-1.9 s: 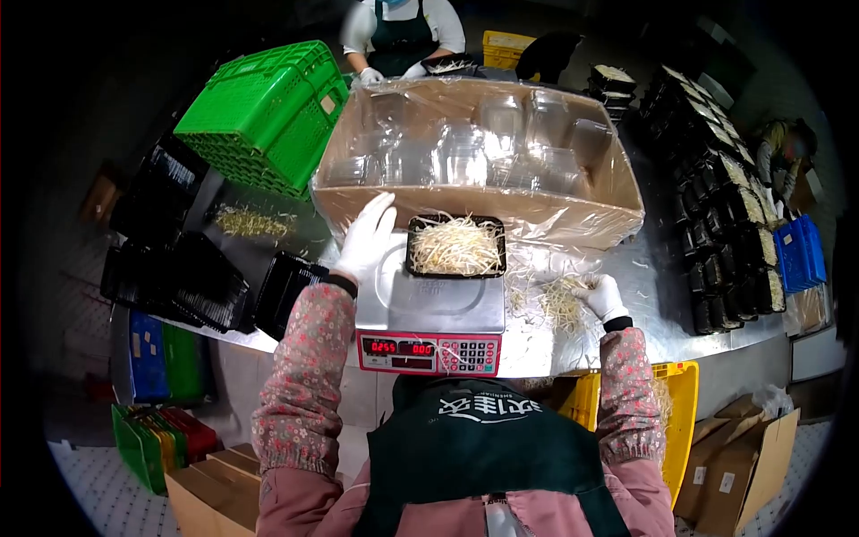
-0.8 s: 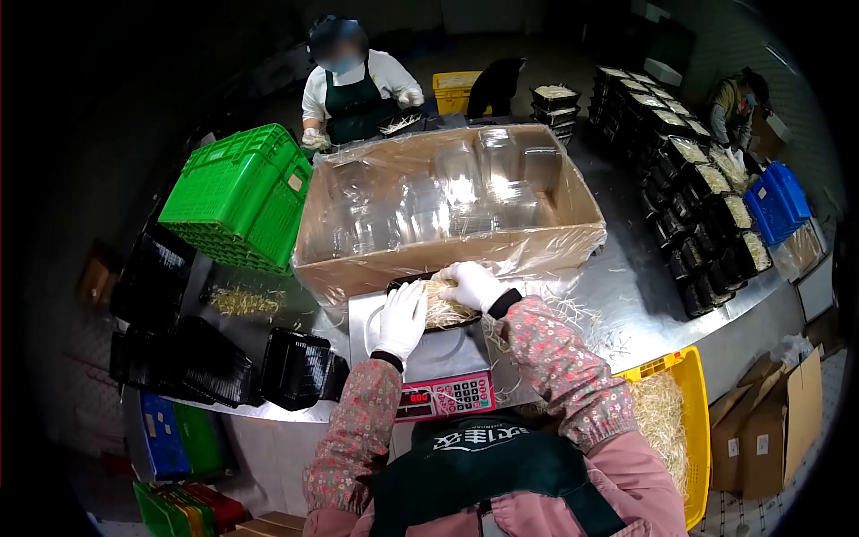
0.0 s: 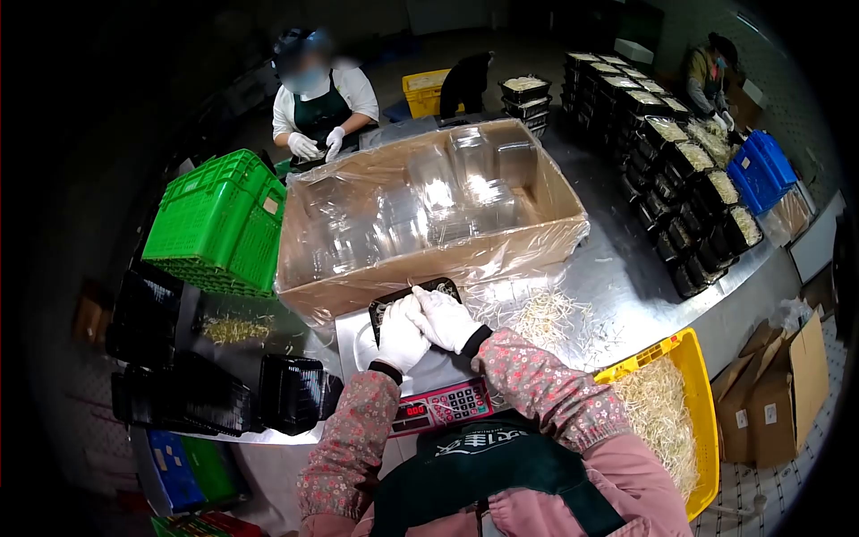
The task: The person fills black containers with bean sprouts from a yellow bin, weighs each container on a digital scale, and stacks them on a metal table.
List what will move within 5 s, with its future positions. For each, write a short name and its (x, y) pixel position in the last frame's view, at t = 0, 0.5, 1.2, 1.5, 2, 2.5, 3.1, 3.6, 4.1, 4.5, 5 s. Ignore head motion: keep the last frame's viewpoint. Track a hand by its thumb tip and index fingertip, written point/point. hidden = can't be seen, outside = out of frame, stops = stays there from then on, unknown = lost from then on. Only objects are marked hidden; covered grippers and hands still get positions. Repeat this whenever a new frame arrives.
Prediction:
clear plastic lid: hidden hidden (386, 271) (399, 298) (410, 305) (414, 315) (416, 321) (413, 321) (410, 316) (404, 313) (422, 312)
left hand: (432, 322)/(421, 297) (437, 327)/(410, 288) (333, 292)/(336, 273) (342, 295)/(338, 287) (350, 290)/(344, 280) (386, 328)/(375, 308) (376, 312)/(382, 310) (380, 344)/(380, 345) (383, 346)/(389, 352) (425, 336)/(438, 339) (381, 360)/(366, 350)
right hand: (409, 313)/(420, 287) (459, 257)/(453, 224) (427, 268)/(410, 239) (424, 287)/(424, 268) (422, 288)/(416, 282) (456, 294)/(450, 270) (435, 283)/(438, 288) (460, 307)/(469, 308) (460, 316)/(472, 317) (380, 312)/(379, 282) (458, 292)/(457, 290)

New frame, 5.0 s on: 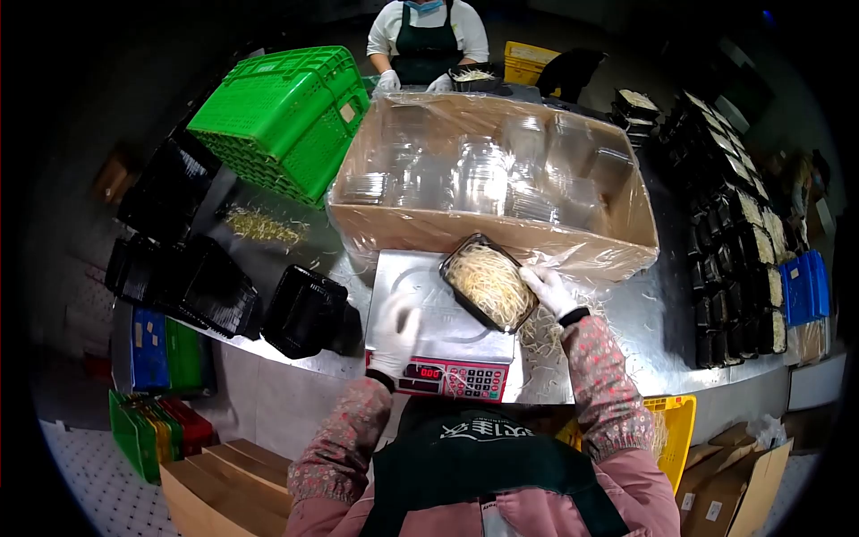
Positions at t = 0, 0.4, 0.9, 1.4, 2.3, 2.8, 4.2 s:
black plastic tray of bean sprouts: (489, 283) (597, 325) (680, 281) (671, 233) stops
clear plastic lid: (489, 282) (598, 324) (682, 280) (673, 230) stops
black plastic tray: (303, 311) (303, 311) (303, 311) (303, 311) (303, 311) (304, 307) (588, 340)
left hand: (419, 312)/(407, 297) (505, 306)/(491, 266) (585, 355)/(592, 339) (555, 348)/(561, 334) (322, 323)/(297, 302) (303, 330)/(292, 330) (545, 353)/(561, 352)
right hand: (521, 273)/(517, 270) (623, 335)/(617, 335) (686, 300)/(682, 296) (667, 239)/(668, 246) (552, 321)/(557, 298) (520, 326)/(521, 316) (643, 408)/(655, 390)

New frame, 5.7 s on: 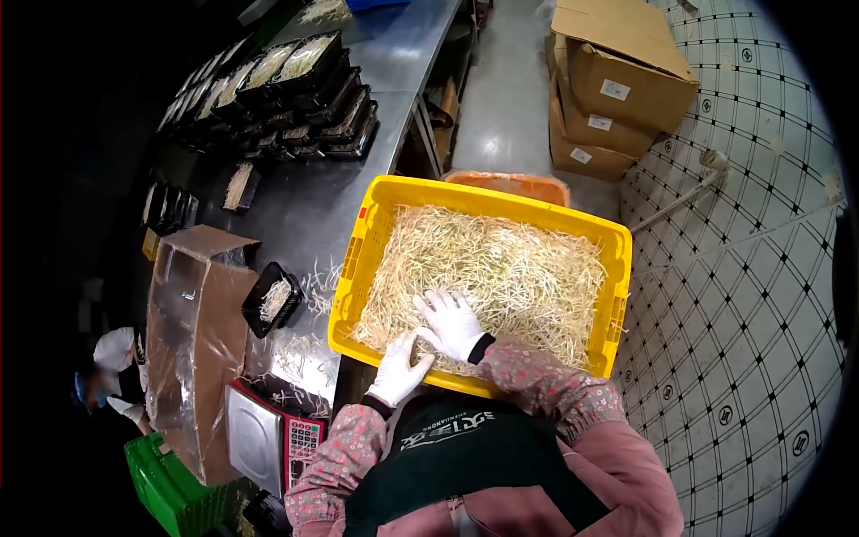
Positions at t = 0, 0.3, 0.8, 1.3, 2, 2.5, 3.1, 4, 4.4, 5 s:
black plastic tray: (272, 299) (272, 299) (263, 302) (223, 365) (229, 411) stops
bunch of bean sprouts: hidden hidden hidden hidden hidden (457, 335) (456, 322) (290, 299) stops
left hand: (429, 357)/(411, 329) (399, 315)/(375, 301) (302, 321)/(272, 298) (235, 390)/(232, 383) (396, 347)/(371, 318) (457, 361)/(435, 322) (443, 353)/(440, 308) (363, 305)/(356, 268) (412, 355)/(426, 331) (450, 361)/(470, 330)
right hand: (419, 328)/(418, 298) (428, 268)/(438, 243) (433, 289)/(440, 259) (425, 293)/(432, 270) (430, 338)/(444, 330) (454, 326)/(459, 309) (447, 320)/(461, 292) (418, 284)/(439, 246) (446, 365)/(443, 327) (482, 362)/(475, 334)

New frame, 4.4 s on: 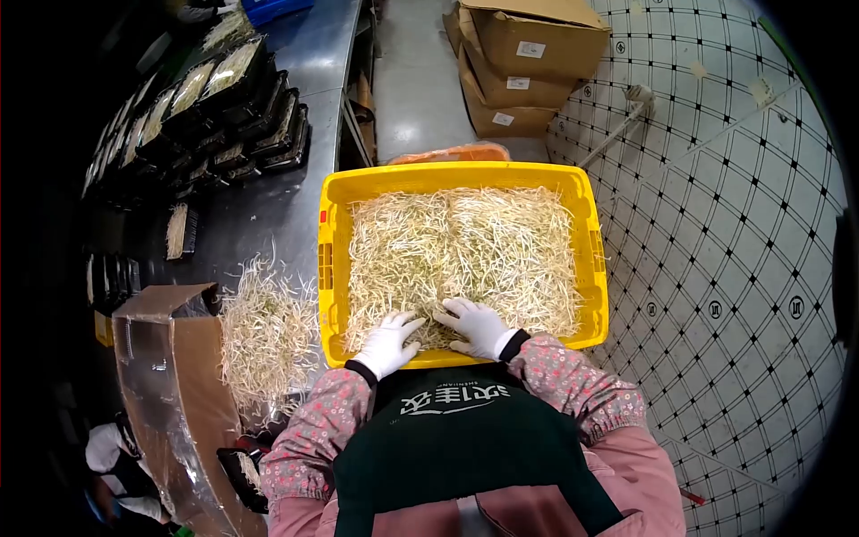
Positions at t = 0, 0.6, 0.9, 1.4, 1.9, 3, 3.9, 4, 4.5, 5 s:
bunch of bean sprouts: hidden hidden hidden (537, 312) (508, 288) hidden hidden hidden hidden hidden
bunch of bean sprouts: hidden hidden hidden hidden hidden hidden hidden hidden (491, 223) (503, 249)
left hand: (418, 346)/(423, 317) (459, 337)/(468, 301) (509, 329)/(506, 267) (512, 337)/(533, 285) (482, 304)/(496, 275) (493, 341)/(506, 287) (484, 355)/(492, 340) (475, 324)/(478, 308) (493, 235)/(473, 212) (498, 279)/(492, 226)
right hand: (454, 345)/(438, 307) (492, 327)/(477, 303) (528, 267)/(541, 231) (545, 335)/(541, 282) (519, 298)/(513, 275) (547, 336)/(532, 274) (527, 320)/(512, 308) (527, 266)/(519, 256) (498, 214)/(511, 219) (513, 272)/(516, 241)

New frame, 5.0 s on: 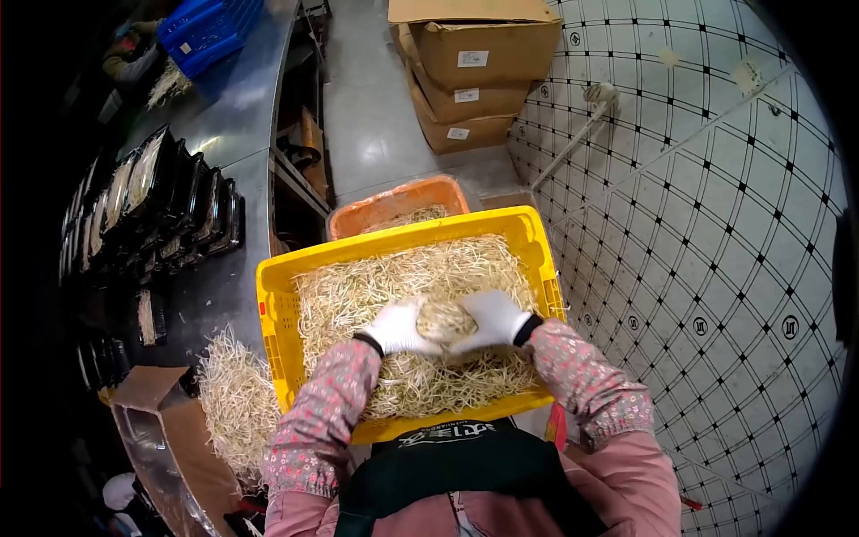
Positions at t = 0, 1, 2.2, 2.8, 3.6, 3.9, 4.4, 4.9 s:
bunch of bean sprouts: hidden hidden hidden hidden hidden (346, 365) (366, 347) (338, 332)
left hand: (440, 357)/(433, 293) (360, 426)/(353, 395) (367, 409)/(346, 379) (363, 422)/(327, 365) (344, 416)/(343, 389) (348, 395)/(328, 355) (351, 376)/(340, 357) (352, 396)/(325, 352)
right hand: (455, 349)/(459, 307) (396, 421)/(375, 385) (381, 408)/(353, 372) (409, 398)/(354, 347) (374, 329)/(348, 295) (379, 381)/(332, 327) (397, 344)/(387, 325) (366, 344)/(350, 309)

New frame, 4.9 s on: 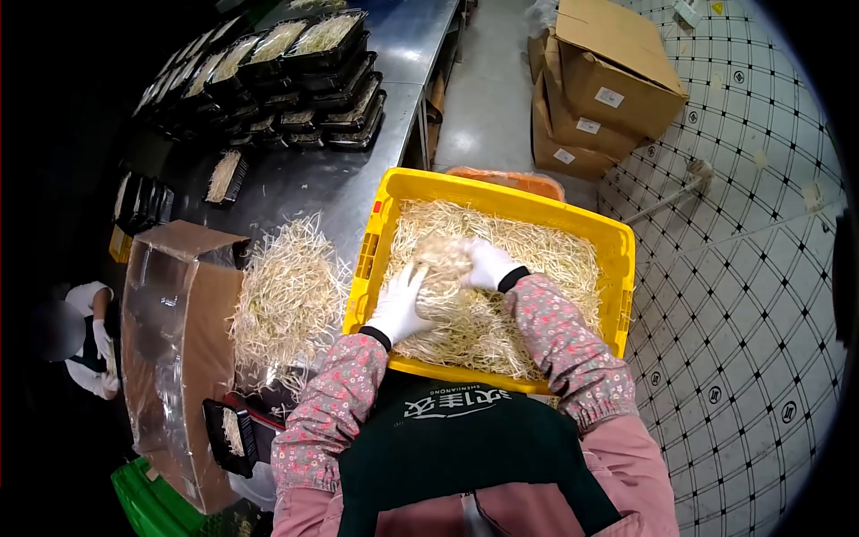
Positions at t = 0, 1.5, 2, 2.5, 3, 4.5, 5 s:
black plastic tray: (231, 436) (231, 427) (234, 420) (244, 457) stops
bunch of bean sprouts: (443, 259) (458, 256) (252, 374) (236, 470) (239, 471) (236, 479) hidden
left hand: (430, 322)/(427, 269) (238, 459)/(238, 456) (219, 452)/(205, 448) (243, 483)/(226, 483) (247, 476)/(223, 470) (254, 489)/(216, 497) (256, 469)/(225, 466)
right hand: (466, 279)/(462, 244) (451, 279)/(448, 236) (285, 379)/(244, 349) (242, 469)/(229, 468) (247, 481)/(219, 468) (208, 475)/(204, 468) (248, 468)/(232, 455)

